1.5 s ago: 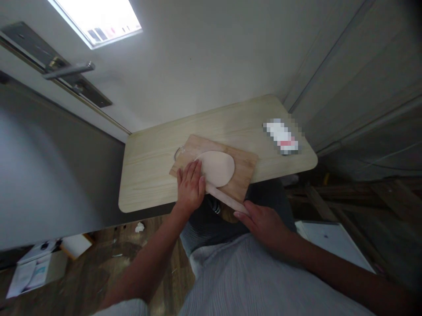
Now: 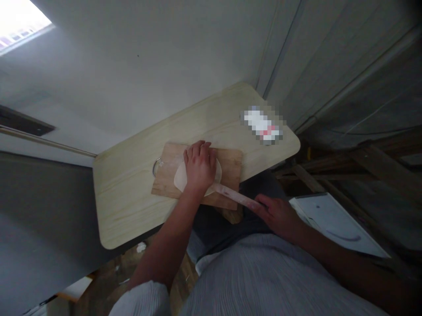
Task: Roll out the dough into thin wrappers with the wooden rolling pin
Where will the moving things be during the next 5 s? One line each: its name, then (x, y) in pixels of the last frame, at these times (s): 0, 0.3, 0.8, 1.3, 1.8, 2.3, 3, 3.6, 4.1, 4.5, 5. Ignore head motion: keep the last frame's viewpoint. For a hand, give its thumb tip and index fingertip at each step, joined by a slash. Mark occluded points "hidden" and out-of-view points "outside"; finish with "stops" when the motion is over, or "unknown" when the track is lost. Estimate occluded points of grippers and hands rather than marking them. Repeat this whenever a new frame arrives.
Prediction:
wooden rolling pin: (231, 194) (232, 193) (235, 189) (237, 190) (242, 184) (237, 188) (243, 179) (245, 186) (237, 186) (236, 186) (239, 183)
left hand: (213, 153)/(212, 145) (215, 149)/(213, 143) (219, 143)/(218, 141) (223, 154)/(222, 142) (229, 143)/(226, 134) (222, 154)/(219, 145) (226, 138)/(223, 137) (218, 143)/(221, 143) (192, 155)/(193, 150) (213, 153)/(213, 148) (218, 148)/(217, 139)
right hand: (250, 204)/(258, 213) (248, 206)/(255, 209) (251, 202)/(259, 204) (250, 204)/(259, 203) (258, 193)/(262, 198) (251, 203)/(255, 203) (257, 192)/(260, 191) (262, 202)/(263, 201) (254, 200)/(257, 199) (251, 198)/(256, 200) (255, 194)/(258, 196)

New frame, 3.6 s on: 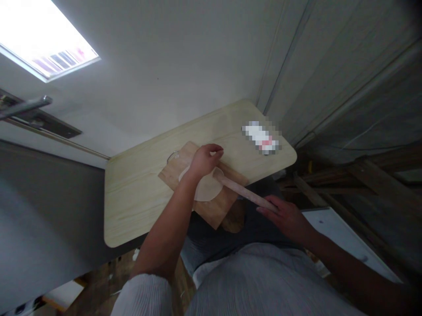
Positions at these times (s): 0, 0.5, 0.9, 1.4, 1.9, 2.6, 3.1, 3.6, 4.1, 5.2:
wooden rolling pin: (245, 192) (237, 192) (236, 192) (239, 189) (241, 183) (236, 189) (237, 181) (236, 180) (238, 178) (240, 184)
left hand: (221, 151)/(223, 151) (196, 161)/(197, 157) (216, 160)/(216, 156) (221, 155)/(220, 148) (224, 146)/(222, 140) (212, 159)/(210, 155) (217, 147)/(215, 144) (216, 144)/(217, 147) (221, 149)/(220, 146) (215, 161)/(215, 154)
right hand: (260, 208)/(261, 208) (252, 205)/(255, 205) (250, 204)/(254, 206) (253, 200)/(257, 203) (258, 188)/(261, 193) (249, 197)/(252, 199) (256, 186)/(255, 191) (253, 189)/(254, 191) (254, 187)/(254, 189) (255, 192)/(256, 190)

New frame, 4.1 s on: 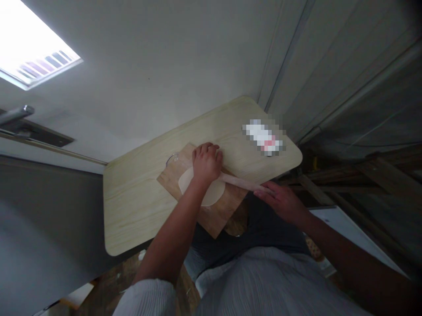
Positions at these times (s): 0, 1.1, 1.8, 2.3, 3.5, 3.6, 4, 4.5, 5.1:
left hand: (221, 152)/(220, 149) (215, 165)/(215, 157) (219, 145)/(217, 142) (214, 163)/(213, 155) (186, 177)/(183, 167) (185, 175)/(182, 165) (202, 167)/(200, 160) (210, 168)/(212, 157) (215, 154)/(215, 146)
right hand: (257, 192)/(257, 193) (258, 198)/(259, 195) (268, 179)/(268, 179) (264, 193)/(264, 188) (261, 201)/(260, 199) (260, 201)/(259, 199) (261, 204)/(258, 198) (263, 196)/(263, 189) (264, 182)/(263, 180)

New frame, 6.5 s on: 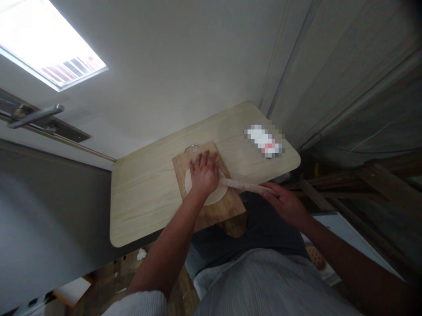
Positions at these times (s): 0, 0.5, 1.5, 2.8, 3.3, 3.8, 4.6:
wooden rolling pin: (241, 185) (242, 181) (238, 176) (235, 177) (228, 181) (227, 184) (225, 176)
left hand: (216, 166)/(216, 154) (217, 160)/(217, 150) (217, 143)/(216, 140) (199, 183)/(196, 171) (199, 184)/(198, 165) (195, 177)/(196, 163) (204, 154)/(204, 151)
right hand: (262, 192)/(258, 187) (262, 185)/(260, 186) (253, 184)/(257, 188) (247, 186)/(251, 191) (244, 189)/(246, 191) (239, 188)/(243, 183) (242, 175)/(249, 177)

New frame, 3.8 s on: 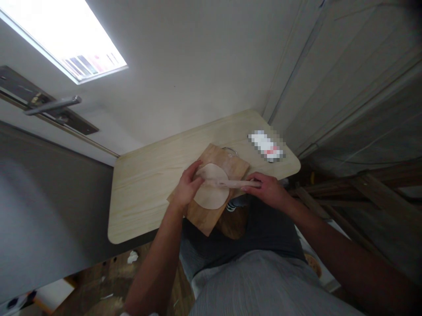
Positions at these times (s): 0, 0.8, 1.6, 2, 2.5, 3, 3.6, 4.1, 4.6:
wooden rolling pin: (231, 184) (229, 177) (228, 177) (227, 172) (228, 171) (226, 167) stops
left hand: (200, 176)/(201, 162) (210, 154)/(209, 152) (210, 158)/(209, 153) (208, 151)/(207, 151) (214, 159)/(210, 153) (212, 151)/(210, 149) (213, 158)/(211, 154) (211, 150)/(209, 147) (211, 153)/(209, 151)
right hand: (243, 189)/(246, 184) (246, 176)/(251, 179) (244, 178)/(250, 175) (243, 167)/(249, 163) (242, 168)/(249, 161) (240, 159)/(246, 155) (237, 180)/(240, 163) (234, 175)/(238, 155) (235, 179)/(240, 158)

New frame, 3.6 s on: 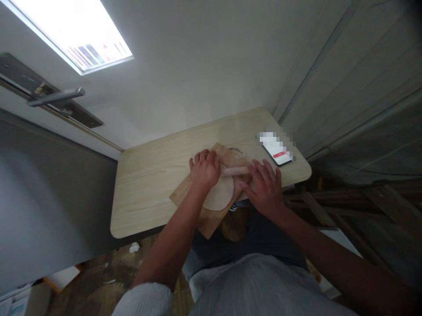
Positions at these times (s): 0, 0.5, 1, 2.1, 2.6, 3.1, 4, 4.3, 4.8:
wooden rolling pin: (233, 171) (232, 167) (233, 168) (231, 164) (231, 162) (230, 159) (231, 161) (231, 164) (233, 169)
left hand: (219, 158)/(216, 154) (217, 150)/(215, 147) (217, 153)/(215, 150) (213, 147)/(212, 146) (213, 143)/(212, 146) (212, 140)/(211, 143) (214, 140)/(213, 144) (215, 146)/(213, 149) (216, 158)/(213, 148)
right hand: (243, 183)/(247, 165) (239, 177)/(246, 156) (240, 182)/(247, 160) (234, 176)/(240, 156) (234, 172)/(239, 153) (233, 166)/(238, 149) (233, 169)/(238, 152) (236, 176)/(239, 158) (237, 190)/(241, 169)

